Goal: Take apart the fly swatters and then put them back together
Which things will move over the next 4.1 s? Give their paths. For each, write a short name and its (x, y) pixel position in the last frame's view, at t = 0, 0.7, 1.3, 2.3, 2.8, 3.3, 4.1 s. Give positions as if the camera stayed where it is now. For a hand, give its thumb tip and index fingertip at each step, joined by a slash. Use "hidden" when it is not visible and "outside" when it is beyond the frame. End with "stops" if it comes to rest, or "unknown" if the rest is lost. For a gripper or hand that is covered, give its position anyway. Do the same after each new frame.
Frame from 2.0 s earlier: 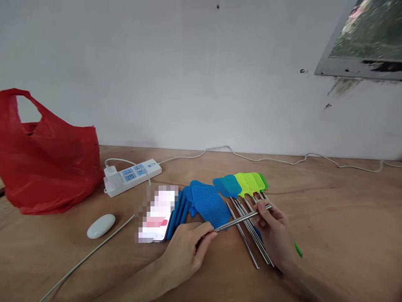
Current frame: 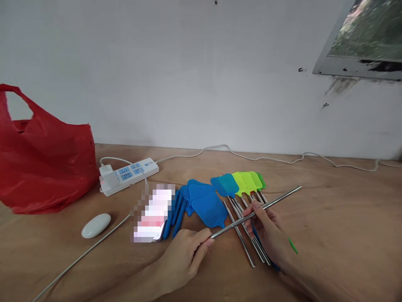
telescopic metal rod: (255, 213) (264, 206) (256, 211) (236, 223) (240, 218) (235, 220) (245, 196)
left hand: (212, 240)/(205, 256) (208, 239)/(205, 258) (209, 239)/(203, 257) (212, 242)/(206, 260) (212, 239)/(203, 258) (211, 237)/(200, 256) (205, 232)/(216, 223)
right hand: (254, 203)/(246, 216) (285, 186)/(277, 199) (255, 206)/(242, 220) (232, 222)/(227, 227) (259, 200)/(253, 208) (252, 206)/(244, 214) (250, 205)/(244, 196)

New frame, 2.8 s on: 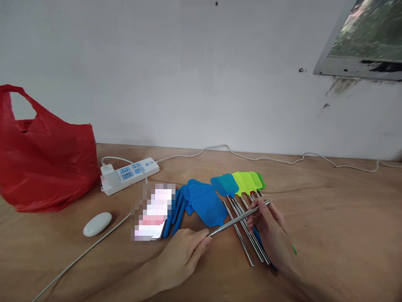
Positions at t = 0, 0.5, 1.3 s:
telescopic metal rod: (239, 218) (234, 220) (244, 197)
left hand: (211, 239)/(202, 257) (210, 236)/(200, 255) (204, 232)/(216, 223)
right hand: (258, 200)/(252, 208) (251, 206)/(243, 214) (249, 205)/(244, 196)

